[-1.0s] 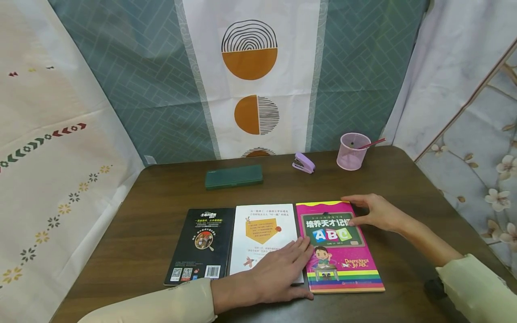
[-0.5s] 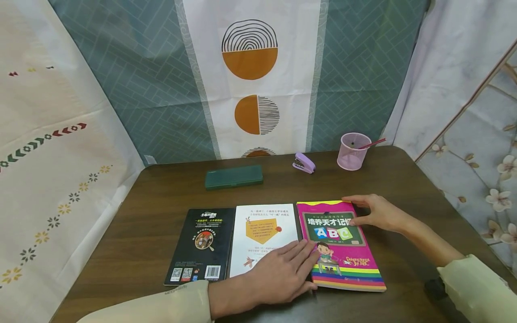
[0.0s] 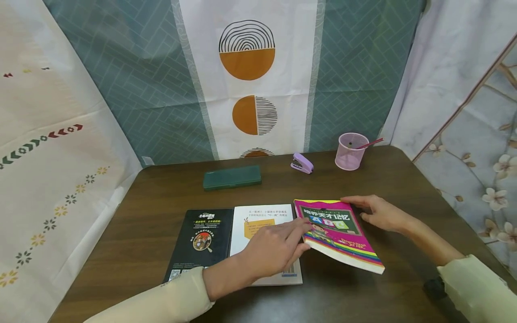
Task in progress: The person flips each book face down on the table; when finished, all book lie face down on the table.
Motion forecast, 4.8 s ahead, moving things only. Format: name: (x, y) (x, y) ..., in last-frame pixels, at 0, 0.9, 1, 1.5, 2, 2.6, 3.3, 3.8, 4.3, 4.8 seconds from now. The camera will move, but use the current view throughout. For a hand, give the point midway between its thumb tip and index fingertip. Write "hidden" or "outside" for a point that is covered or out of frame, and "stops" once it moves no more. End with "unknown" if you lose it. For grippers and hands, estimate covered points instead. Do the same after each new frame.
pink book with rainbow stripes: (336, 231) (330, 208) (328, 205) (320, 188) (311, 186) (307, 205) (316, 230) (318, 236) stops
left hand: (309, 239) (292, 227) (290, 224) (283, 209) (269, 205) (273, 234) (294, 276) (303, 285) (307, 287) (306, 271)
right hand: (345, 209) (343, 197) (344, 193) (346, 183) (353, 172) (346, 168) (329, 180) (325, 185) (321, 187) (317, 190)

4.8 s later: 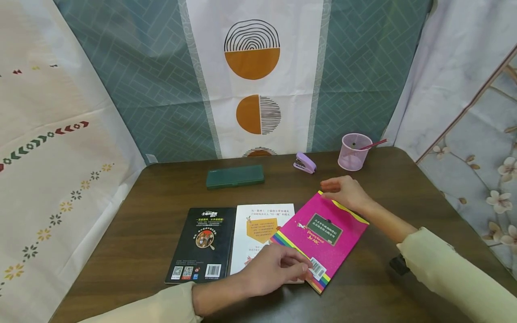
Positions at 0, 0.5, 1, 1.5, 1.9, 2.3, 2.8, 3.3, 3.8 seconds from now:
pink book with rainbow stripes: (320, 240) (319, 239) (320, 240) (320, 239) (323, 239) (324, 239) (328, 240) (333, 242) (335, 240)
left hand: (309, 270) (288, 236) (284, 243) (284, 244) (288, 253) (289, 252) (296, 262) (301, 268) (303, 269)
right hand: (320, 190) (333, 221) (345, 230) (349, 227) (353, 218) (354, 219) (350, 220) (349, 217) (345, 213)

